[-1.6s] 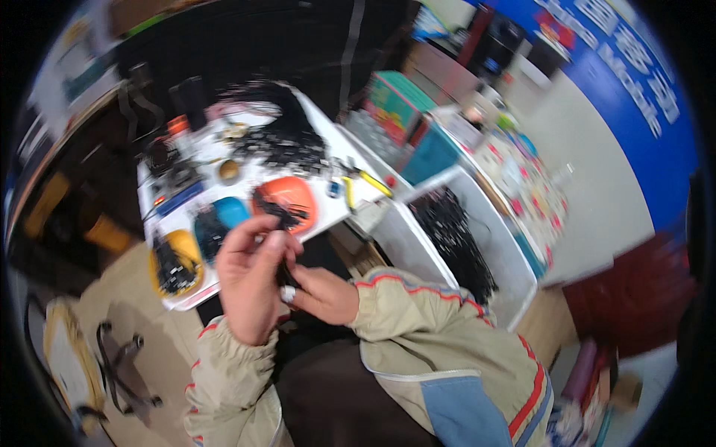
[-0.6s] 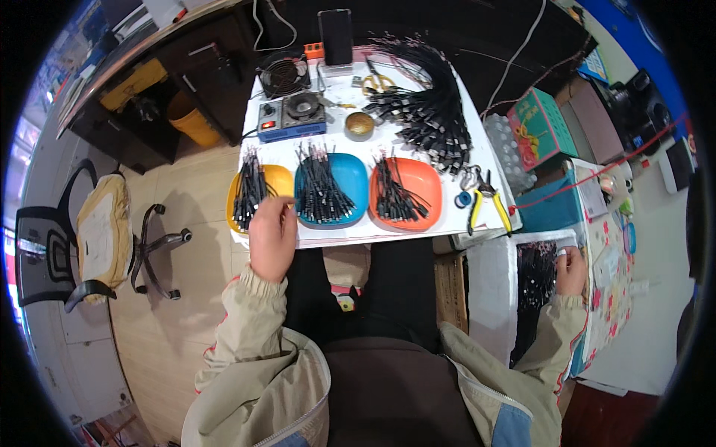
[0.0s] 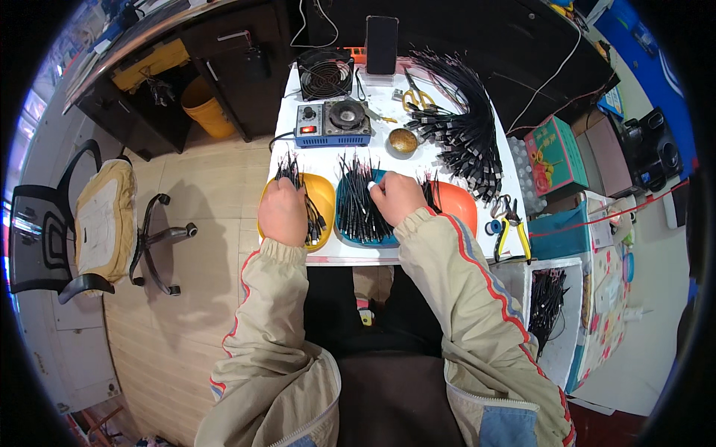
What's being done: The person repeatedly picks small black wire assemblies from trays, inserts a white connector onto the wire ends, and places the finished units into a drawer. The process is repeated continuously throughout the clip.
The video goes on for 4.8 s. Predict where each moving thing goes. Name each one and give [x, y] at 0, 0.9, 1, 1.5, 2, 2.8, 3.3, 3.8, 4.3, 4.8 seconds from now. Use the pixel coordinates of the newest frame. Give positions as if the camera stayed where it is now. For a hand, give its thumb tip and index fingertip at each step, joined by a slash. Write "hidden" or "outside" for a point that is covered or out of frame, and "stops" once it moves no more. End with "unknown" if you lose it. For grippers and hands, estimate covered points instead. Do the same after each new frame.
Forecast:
bunch of black wire leads: hidden [381, 281] [383, 281] [391, 283] [292, 259] [378, 301] [391, 304] [396, 305] [395, 320] [383, 287]
left hand: [299, 190]/[290, 193] [364, 242]/[376, 238] [378, 253]/[389, 246] [386, 258]/[393, 258] [290, 262]/[298, 261] [363, 289]/[371, 285] [384, 308]/[390, 304] [390, 308]/[397, 303] [387, 325]/[396, 324] [376, 290]/[384, 290]
right hand: [376, 187]/[384, 189] [384, 283]/[384, 280] [383, 286]/[385, 283] [400, 286]/[398, 286] [384, 310]/[385, 305] [401, 307]/[398, 304] [408, 306]/[408, 292] [407, 303]/[408, 297] [406, 320]/[399, 311] [390, 283]/[388, 277]

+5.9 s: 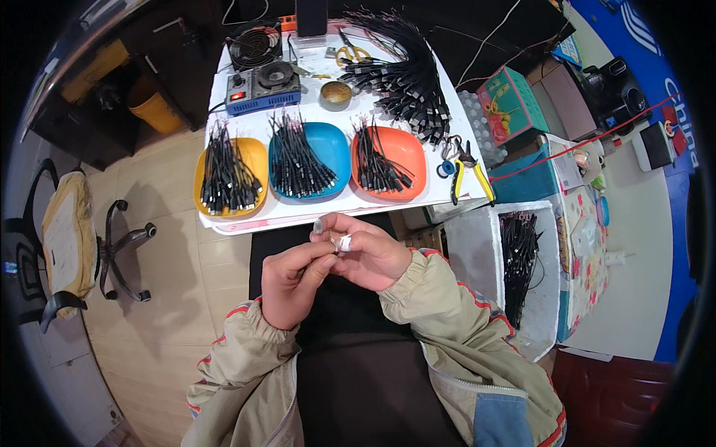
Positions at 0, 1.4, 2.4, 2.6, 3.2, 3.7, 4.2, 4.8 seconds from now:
bunch of black wire leads: [337, 253] [347, 221] [361, 241] [352, 228] [336, 213] [327, 179] [325, 257] [320, 224]
long black USB cable: hidden hidden hidden hidden [423, 83] [332, 199] [325, 202] [336, 238]
left hand: [330, 257]/[336, 248] [340, 228]/[350, 217] [352, 242]/[365, 243] [348, 235]/[360, 239] [333, 219]/[343, 223] [320, 173]/[337, 179] [320, 264]/[334, 266] [320, 234]/[335, 225]
right hand: [345, 243]/[321, 227] [371, 231]/[374, 219] [374, 228]/[362, 219] [362, 217]/[349, 217] [421, 77]/[429, 86] [337, 276]/[343, 265] [359, 193]/[343, 188] [356, 229]/[353, 214]

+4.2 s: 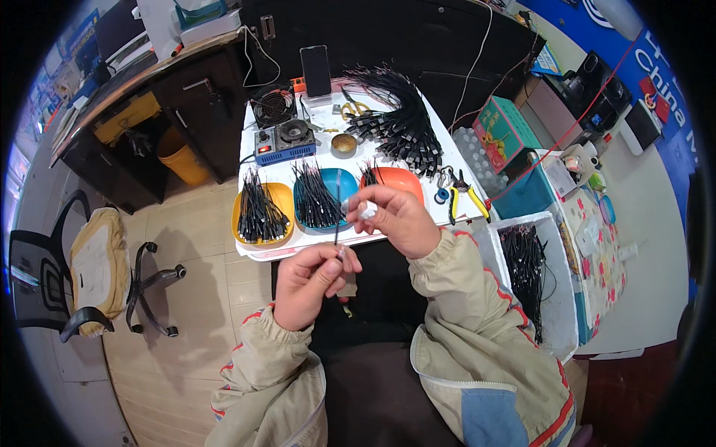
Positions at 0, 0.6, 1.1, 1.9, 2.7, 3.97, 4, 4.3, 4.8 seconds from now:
bunch of black wire leads: [340, 257] [336, 236] [355, 238] [367, 259] [363, 257] [365, 273] [364, 273] [365, 280] [365, 272]
long black USB cable: [338, 218] [348, 245] [357, 238] hidden hidden hidden hidden hidden hidden
left hand: [336, 262]/[347, 264] [336, 242]/[347, 237] [353, 246]/[358, 238] [362, 265]/[372, 264] [360, 265]/[369, 261] [357, 278]/[364, 279] [357, 279]/[364, 280] [359, 282]/[367, 286] [355, 287]/[357, 273]
right hand: [363, 211]/[352, 210] [363, 237]/[360, 227] [368, 237]/[370, 227] [371, 248]/[353, 245] [367, 254]/[358, 229] [385, 279]/[375, 255] [384, 280]/[373, 258] [385, 281]/[376, 269] [377, 272]/[370, 270]

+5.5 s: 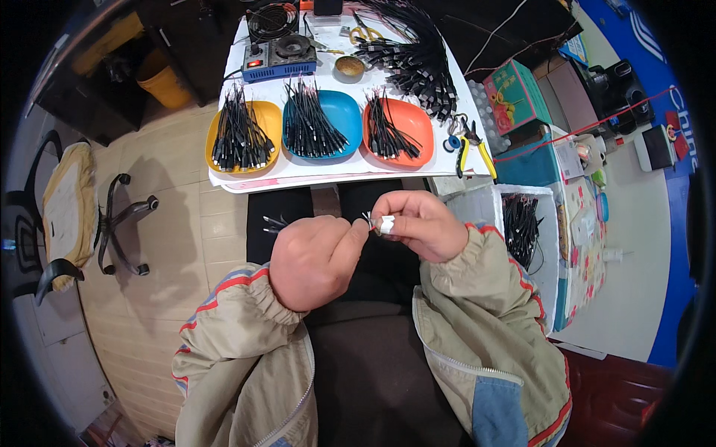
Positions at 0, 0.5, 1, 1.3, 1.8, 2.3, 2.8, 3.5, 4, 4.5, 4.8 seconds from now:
bunch of black wire leads: [368, 222] [369, 223] [368, 231] [367, 228] [363, 237] [353, 235] [354, 231] [359, 229] [364, 235] [370, 254] [369, 249]
left hand: [358, 237]/[357, 228] [356, 233]/[360, 222] [358, 242]/[359, 233] [360, 239]/[359, 229] [356, 241]/[363, 233] [344, 239]/[353, 231] [346, 232]/[355, 227] [351, 232]/[357, 227] [355, 238]/[363, 231] [354, 250]/[377, 254] [356, 252]/[369, 243]
right hand: [380, 223]/[374, 225] [384, 229]/[384, 216] [389, 239]/[385, 223] [378, 234]/[377, 221] [388, 235]/[386, 230] [375, 236]/[374, 222] [373, 233]/[372, 218] [380, 233]/[381, 215] [377, 238]/[373, 231] [379, 255]/[387, 242] [377, 248]/[381, 240]

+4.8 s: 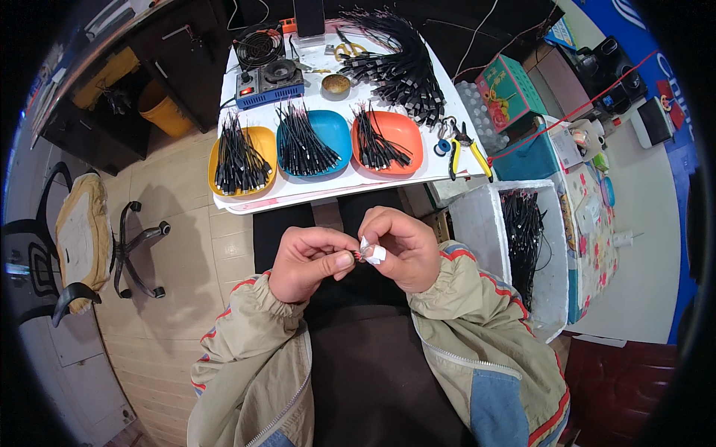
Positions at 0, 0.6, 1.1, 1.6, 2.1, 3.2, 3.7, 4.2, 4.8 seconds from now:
bunch of black wire leads: [358, 256] [352, 199] [277, 180] [277, 193] [282, 177] [259, 212] [313, 111] [536, 217] hidden
left hand: [346, 260]/[358, 251] [345, 199]/[351, 192] [330, 87]/[331, 84] [334, 90]/[336, 89] [297, 66]/[299, 59] [264, 78]/[266, 74] [296, 112]/[295, 102] [435, 193]/[422, 144] [302, 205]/[307, 197]
right hand: [365, 254]/[369, 247] [367, 200]/[363, 189] [326, 248]/[323, 246] [327, 247]/[325, 246] [327, 247]/[324, 245] [322, 250]/[319, 247] [341, 233]/[337, 231] [542, 223]/[524, 204] [544, 229]/[544, 229]

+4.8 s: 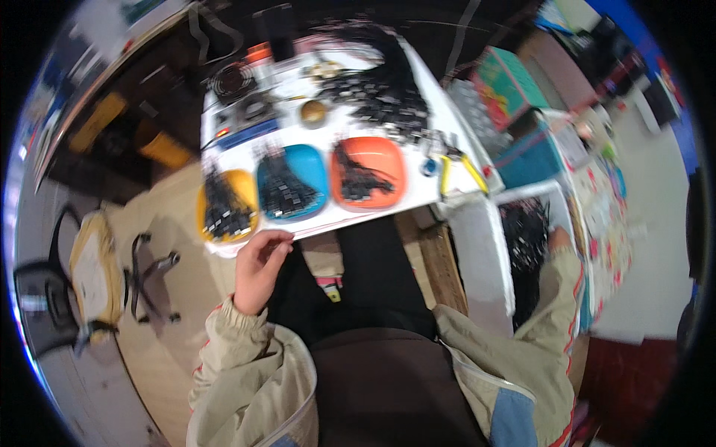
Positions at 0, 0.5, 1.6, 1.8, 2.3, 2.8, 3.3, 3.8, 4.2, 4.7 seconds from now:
short black wire lead: hidden hidden [221, 179] [199, 188] [270, 246] [282, 231] [294, 237] [300, 252] [303, 251] [327, 246]
short black wire lead: hidden hidden [297, 169] [295, 171] [291, 233] [290, 224] [296, 236] [303, 252] [306, 251] [330, 246]
left hand: [284, 247]/[288, 238] [234, 183]/[228, 187] [226, 180]/[225, 183] [206, 176]/[207, 173] [260, 207]/[272, 206] [279, 232]/[288, 223] [288, 243]/[296, 236] [294, 256]/[300, 260] [301, 258]/[301, 256] [324, 255]/[328, 244]
right hand: [552, 232]/[553, 230] [356, 194]/[351, 186] [291, 161]/[292, 165] [295, 168]/[295, 172] [299, 251]/[298, 254] [320, 228]/[319, 219] [305, 235]/[304, 224] [309, 250]/[306, 240] [316, 237]/[307, 235] [327, 233]/[302, 224]

